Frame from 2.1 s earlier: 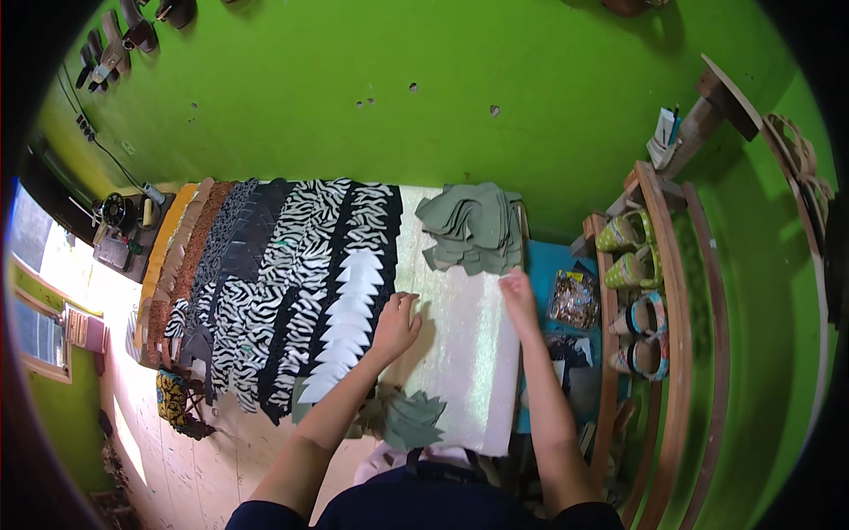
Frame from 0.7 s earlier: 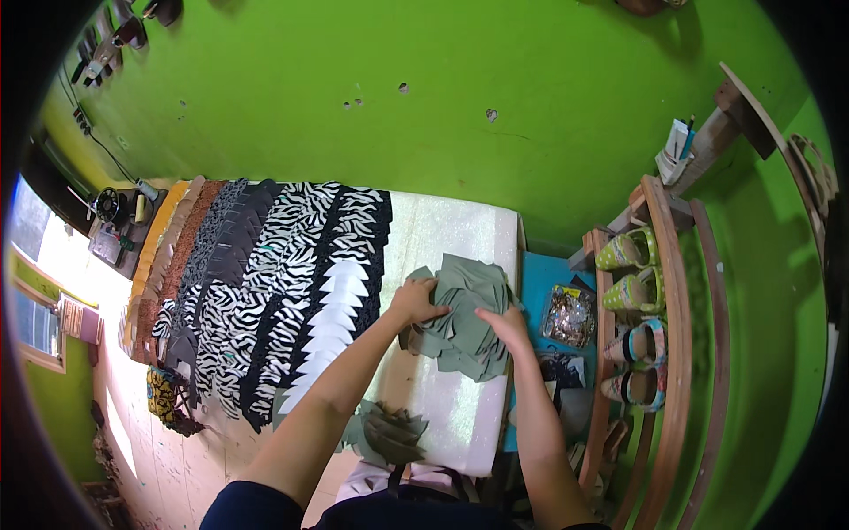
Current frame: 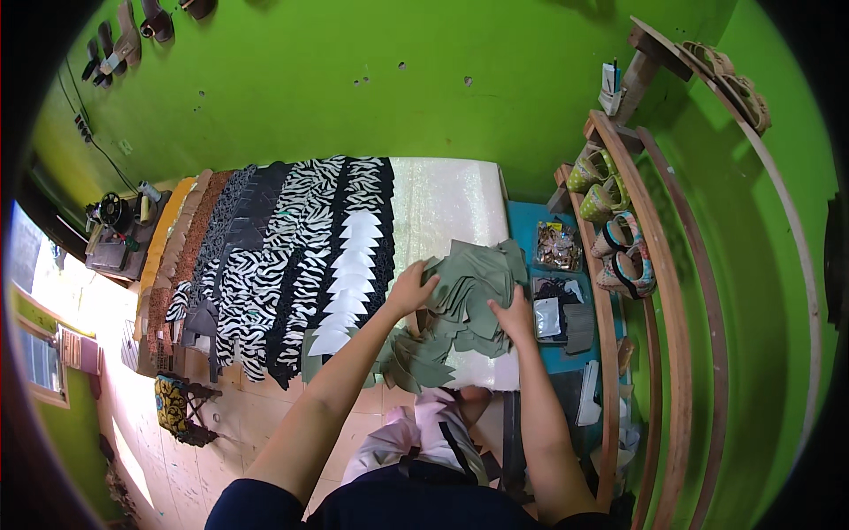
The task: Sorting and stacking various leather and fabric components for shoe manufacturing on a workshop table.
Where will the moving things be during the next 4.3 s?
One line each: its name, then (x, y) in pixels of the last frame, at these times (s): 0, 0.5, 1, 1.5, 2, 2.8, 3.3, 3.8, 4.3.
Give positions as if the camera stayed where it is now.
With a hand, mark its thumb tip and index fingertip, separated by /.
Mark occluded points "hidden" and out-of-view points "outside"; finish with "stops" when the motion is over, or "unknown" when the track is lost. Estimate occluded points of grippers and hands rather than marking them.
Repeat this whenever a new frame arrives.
small pile of green leather strips: (415, 360) (415, 360) (415, 360) (415, 360) (414, 361) (409, 347) (384, 312) (393, 319) (393, 319)
left hand: (438, 278)/(426, 261) (442, 282)/(436, 262) (415, 304)/(412, 286) (425, 311)/(427, 291) (412, 386)/(426, 348) (405, 345)/(410, 327) (377, 324)/(389, 302) (416, 297)/(432, 280) (468, 278)/(469, 269)
right hand: (490, 302)/(516, 282) (483, 294)/(507, 266) (483, 278)/(486, 262) (470, 294)/(469, 279) (422, 368)/(426, 333) (423, 352)/(422, 325) (381, 342)/(401, 306) (483, 281)/(483, 266) (485, 275)/(484, 264)

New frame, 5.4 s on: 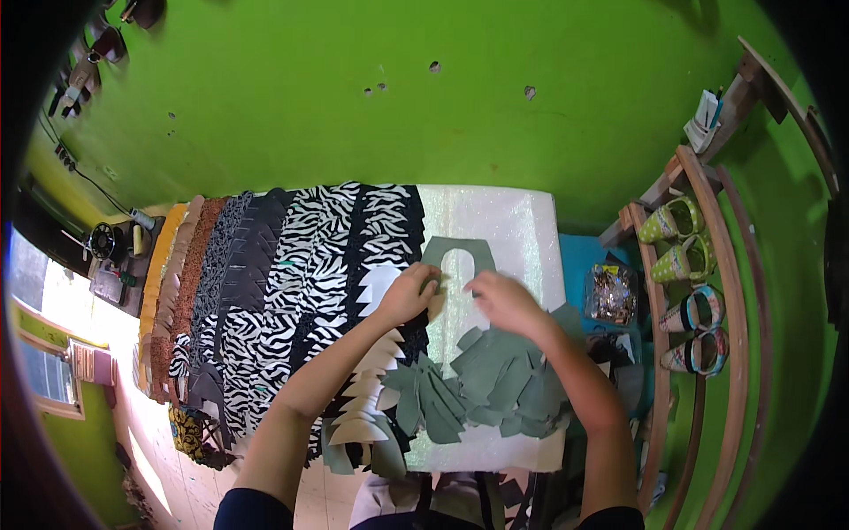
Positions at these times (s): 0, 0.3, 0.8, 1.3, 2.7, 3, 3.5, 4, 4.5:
green U-shaped leather piece: (458, 252) (458, 252) (458, 252) (458, 252) (460, 256) (460, 255) (440, 207) (436, 199) (430, 194)
small green leather strip: hidden (412, 375) (422, 331) (453, 270) (456, 248) (458, 249) (439, 201) (434, 193) (430, 189)
left hand: (433, 285)/(435, 274) (419, 326)/(424, 319) (417, 332)/(421, 336) (432, 269)/(429, 277) (440, 259)/(440, 238) (438, 256)/(436, 246) (419, 207)/(409, 200) (411, 199)/(400, 191) (426, 246)/(431, 241)
right hand: (476, 304)/(470, 293) (428, 385)/(424, 378) (446, 329)/(446, 325) (478, 274)/(477, 272) (481, 260)/(481, 244) (482, 254)/(484, 243) (464, 206)/(469, 204) (461, 200)/(469, 193) (467, 231)/(463, 226)

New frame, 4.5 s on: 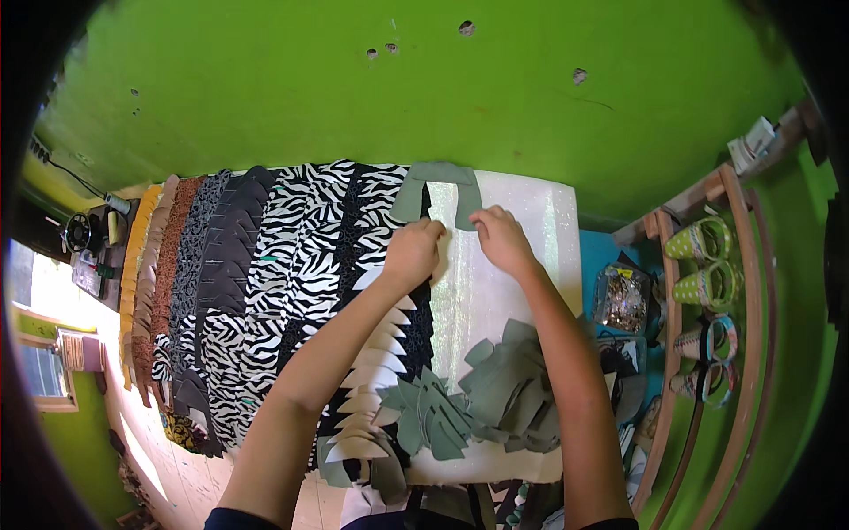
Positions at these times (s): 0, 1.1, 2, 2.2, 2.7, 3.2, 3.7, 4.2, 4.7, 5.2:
green U-shaped leather piece: hidden (543, 357) (457, 284) stops
small green leather strip: hidden hidden hidden hidden (433, 422) (454, 378) (457, 295) (455, 275) stops
left hand: (434, 240)/(440, 234) (527, 375)/(527, 363) (429, 274)/(428, 262) (427, 345)/(430, 330) (430, 402)/(430, 392) (439, 378)/(431, 364) (436, 302)/(430, 284) (427, 283)/(424, 266) stops
right hand: (482, 224)/(477, 217) (564, 371)/(559, 360) (499, 275)/(496, 262) (455, 378)/(445, 372) (443, 423)/(443, 418) (470, 366)/(469, 354) (477, 291)/(482, 286) (471, 275)/(476, 274) (440, 311)/(442, 281) (468, 287)/(483, 262)

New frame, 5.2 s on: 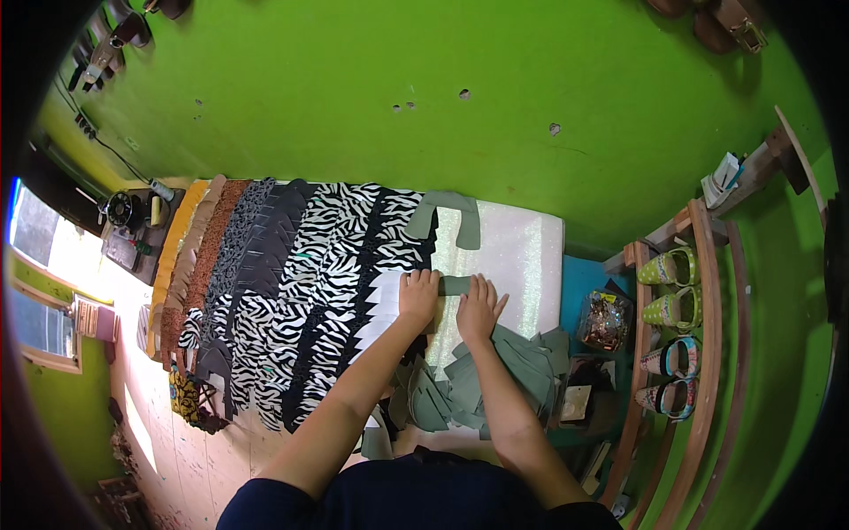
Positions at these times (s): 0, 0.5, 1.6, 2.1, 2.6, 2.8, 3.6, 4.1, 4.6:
green U-shaped leather piece: (452, 289) (447, 240) (445, 214) stops
small green leather strip: (452, 285) (447, 235) (445, 211) stops
green U-shaped leather piece: hidden hidden hidden hidden (502, 355) (501, 361) (456, 301) (438, 294) (442, 295)
left hand: (430, 288)/(432, 276) (428, 240)/(419, 233) (468, 307)/(471, 299) (489, 361)/(486, 343) (487, 359)/(490, 334) (490, 358)/(495, 335) (435, 292)/(424, 289) (413, 278)/(409, 271) (414, 339)/(416, 334)
right hand: (462, 296)/(476, 276) (466, 243)/(474, 236) (483, 285)/(479, 279) (511, 341)/(506, 337) (512, 363)/(508, 346) (517, 363)/(513, 345) (478, 285)/(477, 283) (463, 286)/(471, 272) (426, 363)/(418, 354)

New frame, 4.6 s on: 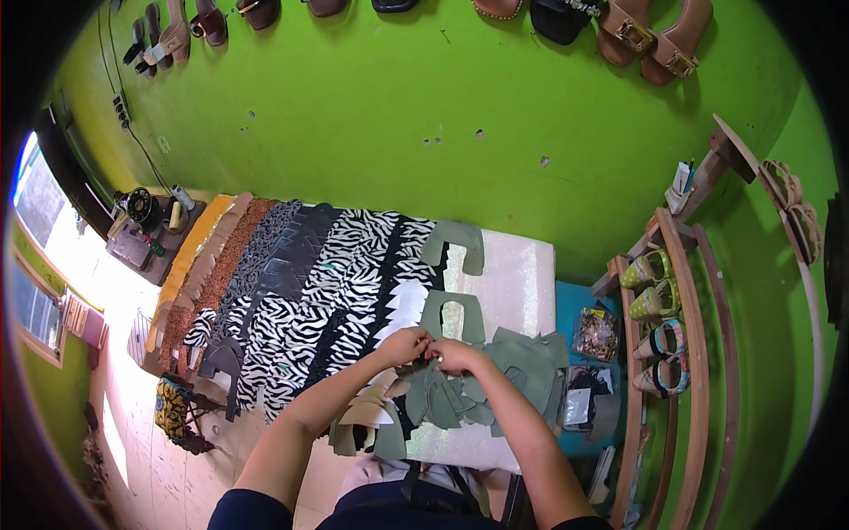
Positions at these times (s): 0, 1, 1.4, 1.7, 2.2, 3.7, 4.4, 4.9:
green U-shaped leather piece: (452, 302) (452, 302) (452, 302) (452, 304) (457, 301) (449, 259) (453, 248) (450, 246)
small green leather strip: (430, 358) (436, 327) (452, 300) (451, 302) (454, 300) (449, 256) (453, 245) (450, 242)
left hand: (427, 343)/(427, 341) (424, 324)/(425, 321) (435, 303)/(429, 307) (434, 309)/(426, 311) (432, 309)/(423, 307) (433, 257)/(431, 254) (432, 246)/(429, 241) (453, 313)/(455, 308)
right hand: (436, 369)/(428, 361) (452, 326)/(449, 324) (469, 308)/(471, 305) (468, 308)/(472, 306) (446, 324)/(436, 292) (467, 264)/(469, 260) (469, 260)/(480, 249) (472, 305)/(471, 295)

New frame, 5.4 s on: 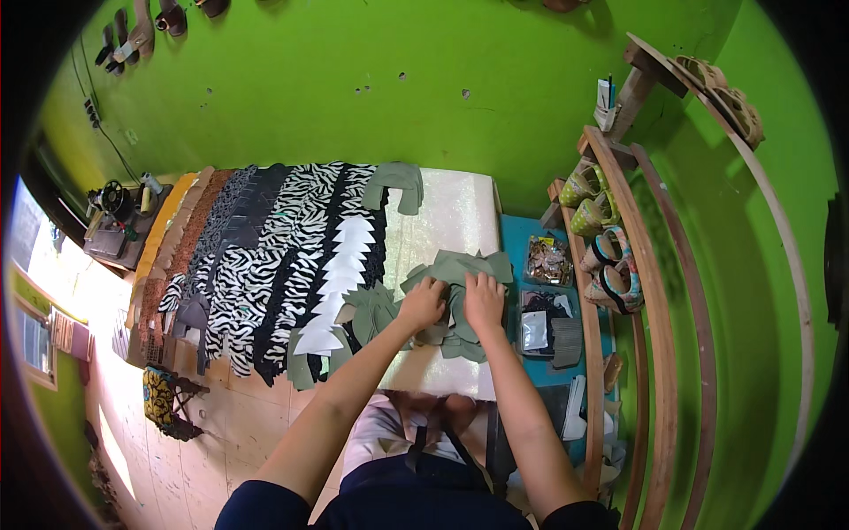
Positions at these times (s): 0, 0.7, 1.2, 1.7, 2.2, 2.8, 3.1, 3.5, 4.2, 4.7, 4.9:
green U-shaped leather piece: (455, 276) (419, 259) (385, 237) stops
small green leather strip: hidden hidden hidden (379, 305) (380, 285) (386, 254) (388, 240) stops
left hand: (443, 303)/(444, 284) (403, 260)/(399, 255) (368, 231)/(364, 231) (372, 268)/(371, 268) (383, 267)/(386, 275) (377, 258)/(378, 257) (378, 244)/(376, 245) (372, 241)/(366, 246) (374, 249)/(367, 246) (375, 246)/(386, 231) (375, 246)/(378, 235)
right hand: (470, 291)/(471, 276) (442, 260)/(437, 252) (407, 244)/(407, 233) (385, 308)/(383, 302) (388, 296)/(381, 297) (408, 255)/(404, 255) (401, 247)/(405, 255) (402, 250)/(409, 255) (403, 254)/(411, 253) (403, 255)/(411, 243) (400, 247)/(404, 244)

